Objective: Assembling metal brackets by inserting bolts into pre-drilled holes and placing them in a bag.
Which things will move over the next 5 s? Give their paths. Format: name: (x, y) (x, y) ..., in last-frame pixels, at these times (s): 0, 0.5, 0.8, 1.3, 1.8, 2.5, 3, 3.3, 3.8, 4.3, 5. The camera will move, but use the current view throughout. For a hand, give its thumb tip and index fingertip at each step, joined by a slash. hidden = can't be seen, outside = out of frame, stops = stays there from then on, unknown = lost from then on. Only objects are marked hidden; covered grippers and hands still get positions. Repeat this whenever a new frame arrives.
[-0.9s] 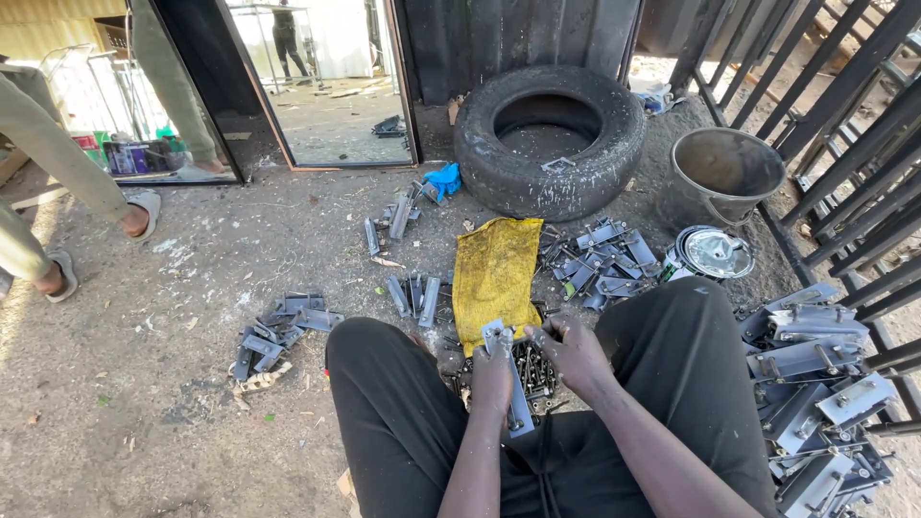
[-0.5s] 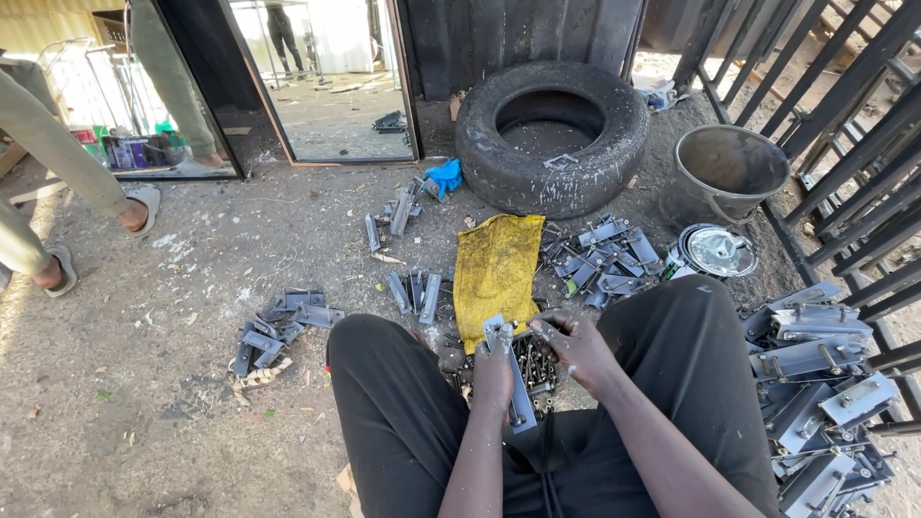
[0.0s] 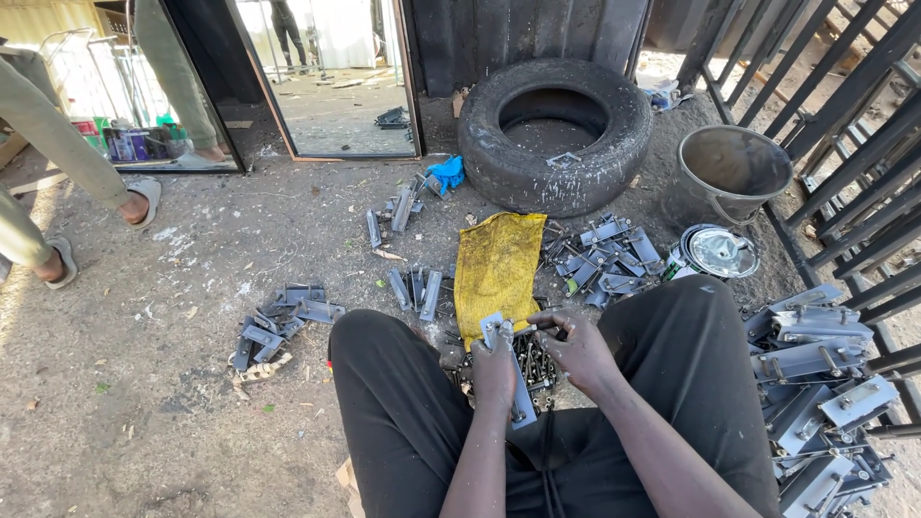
right hand: (534, 342)/(526, 323) (534, 337)/(522, 324) (541, 334)/(524, 321) (536, 320)/(556, 343) (535, 320)/(529, 323) (536, 323)/(540, 338) (535, 327)/(535, 311) (539, 324)/(545, 315) (548, 317)/(552, 325) (558, 322)/(558, 332) (541, 325)/(550, 327)

